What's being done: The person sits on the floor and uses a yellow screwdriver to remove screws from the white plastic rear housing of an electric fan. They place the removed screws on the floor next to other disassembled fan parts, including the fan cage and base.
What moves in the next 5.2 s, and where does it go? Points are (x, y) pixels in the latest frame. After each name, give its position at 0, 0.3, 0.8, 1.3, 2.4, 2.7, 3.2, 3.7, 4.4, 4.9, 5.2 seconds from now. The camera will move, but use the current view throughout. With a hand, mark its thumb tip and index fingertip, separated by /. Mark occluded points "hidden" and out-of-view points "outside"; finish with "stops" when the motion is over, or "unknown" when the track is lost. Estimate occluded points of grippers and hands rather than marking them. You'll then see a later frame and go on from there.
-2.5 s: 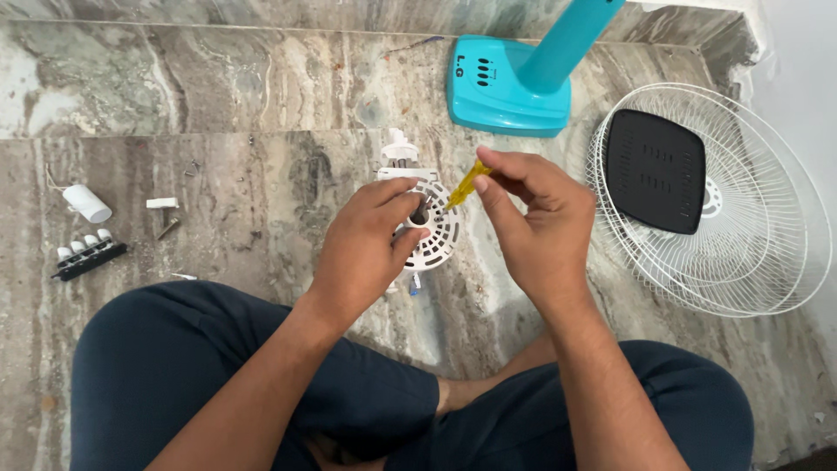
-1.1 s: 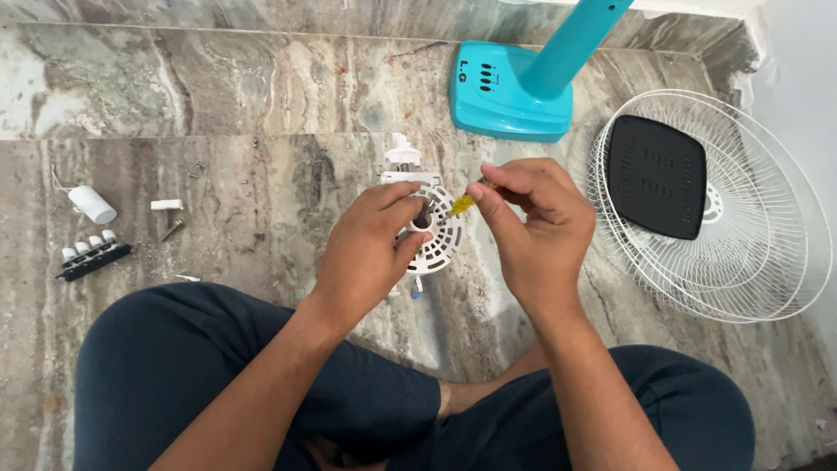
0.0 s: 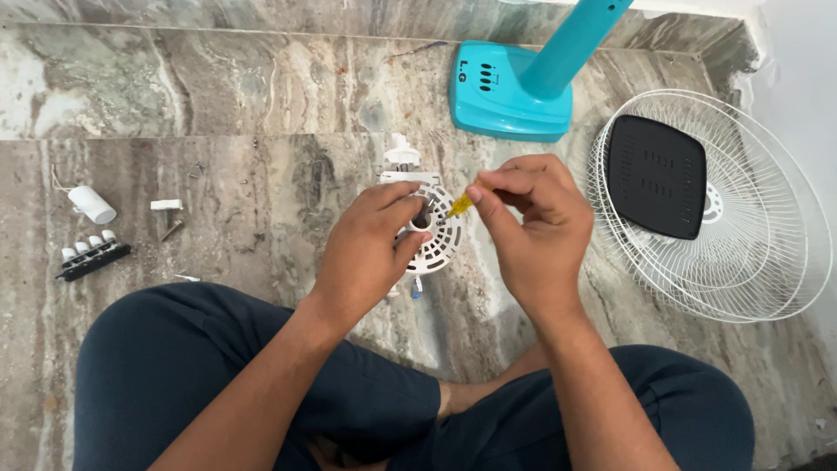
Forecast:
left hand: (427, 236)/(422, 204) (424, 236)/(421, 204) (424, 236)/(421, 204) (425, 237)/(420, 205) (420, 218)/(417, 211) stops
right hand: (474, 193)/(481, 177) (485, 185)/(488, 162) (485, 187)/(485, 162) (483, 189)/(487, 166) (477, 191)/(480, 168) (470, 200)/(476, 177) (472, 196)/(480, 174) (473, 196)/(476, 179) (471, 203)/(462, 169) (478, 191)/(479, 159) (460, 208)/(468, 173)

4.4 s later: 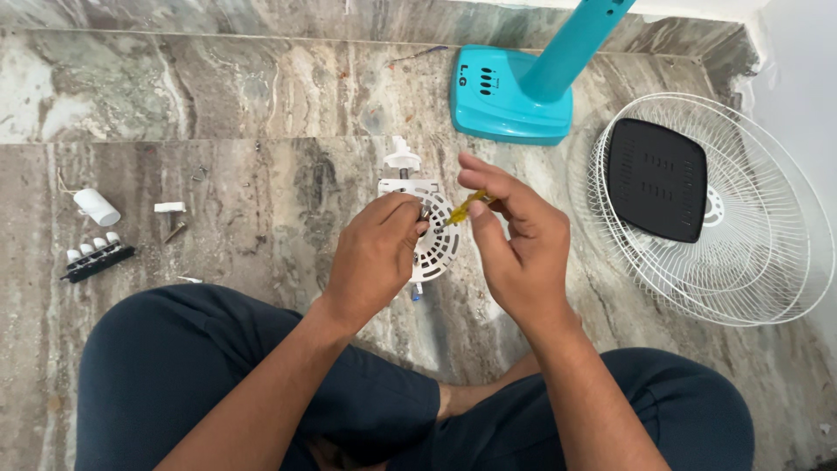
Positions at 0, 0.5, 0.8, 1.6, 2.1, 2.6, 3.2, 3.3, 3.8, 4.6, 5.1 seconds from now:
right hand: (472, 207)/(463, 173) (480, 195)/(480, 163) (461, 211)/(469, 177) (481, 197)/(475, 177) (489, 190)/(493, 182) (456, 207)/(466, 172) (466, 209)/(476, 185) (468, 200)/(476, 181) (471, 201)/(480, 183) (476, 202)/(482, 180) (476, 202)/(482, 175)

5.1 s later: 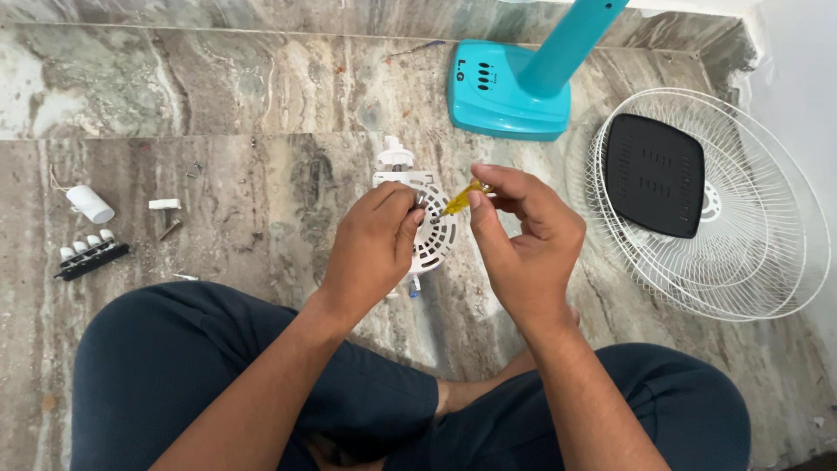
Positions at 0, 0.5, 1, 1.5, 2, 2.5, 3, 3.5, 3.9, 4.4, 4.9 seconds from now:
right hand: (475, 196)/(481, 169) (488, 191)/(488, 162) (482, 191)/(485, 168) (476, 199)/(476, 171) (473, 202)/(475, 167) (465, 203)/(471, 172) (458, 202)/(462, 172) (465, 202)/(470, 172) (468, 194)/(477, 160) (471, 197)/(474, 159) (479, 196)/(476, 164)

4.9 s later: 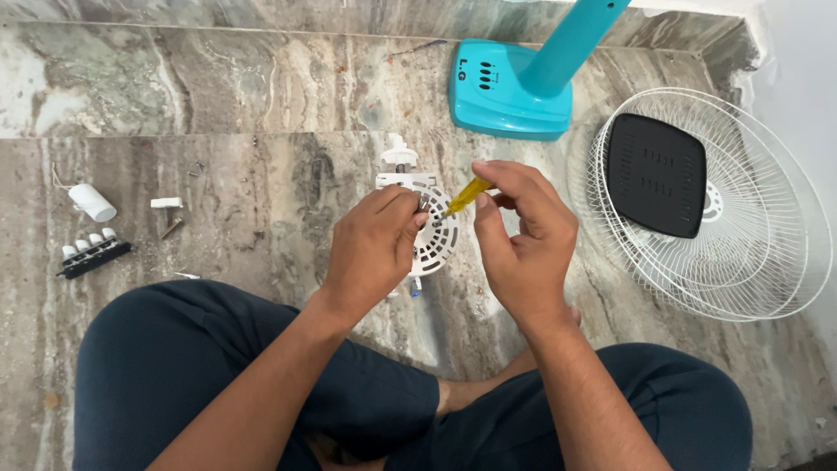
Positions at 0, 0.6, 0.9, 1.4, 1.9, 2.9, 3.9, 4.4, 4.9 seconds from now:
yellow screwdriver: (464, 196) (467, 203) (469, 203) (469, 201) (475, 202) (457, 212) (455, 214) (454, 215) (446, 219)
right hand: (480, 196)/(477, 164) (474, 205)/(469, 171) (475, 195)/(477, 156) (464, 203)/(465, 164) (458, 206)/(476, 157) (434, 230)/(445, 170) (437, 233)/(444, 169) (444, 228)/(456, 162) (438, 232)/(442, 164)

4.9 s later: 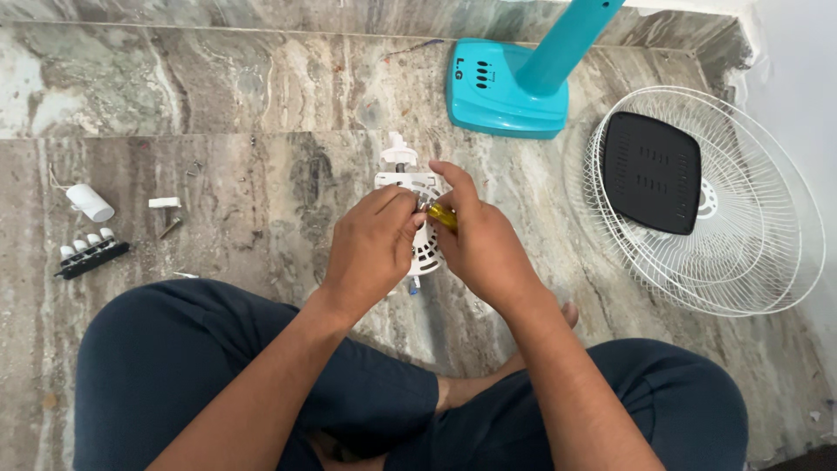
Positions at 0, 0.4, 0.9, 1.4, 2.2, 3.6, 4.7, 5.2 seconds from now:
yellow screwdriver: (443, 216) (445, 217) (463, 212) (447, 216) (437, 217) (445, 217) stops
right hand: (436, 230)/(438, 161) (434, 229)/(436, 165) (439, 230)/(445, 192) (430, 223)/(442, 221) (438, 223)/(444, 222) (429, 229)/(444, 221) (429, 235)/(440, 216) (429, 228)/(447, 222)

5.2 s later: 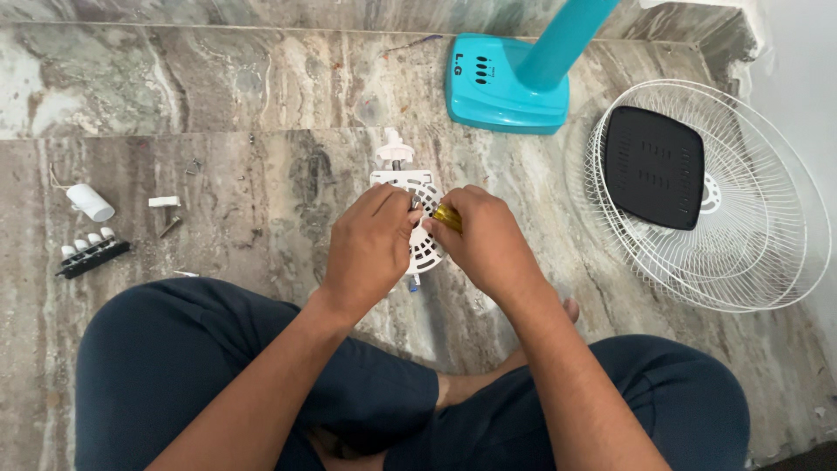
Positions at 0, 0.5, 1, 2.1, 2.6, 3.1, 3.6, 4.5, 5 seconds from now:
yellow screwdriver: (446, 216) (442, 212) (445, 215) (449, 221) (441, 218) (448, 216) (441, 216) (444, 212) (512, 171)
right hand: (428, 226)/(446, 219) (436, 224)/(435, 211) (432, 226)/(443, 217) (430, 235)/(440, 214) (436, 228)/(438, 214) (431, 228)/(448, 224) (437, 233)/(435, 214) (438, 228)/(431, 206) (495, 179)/(500, 167)

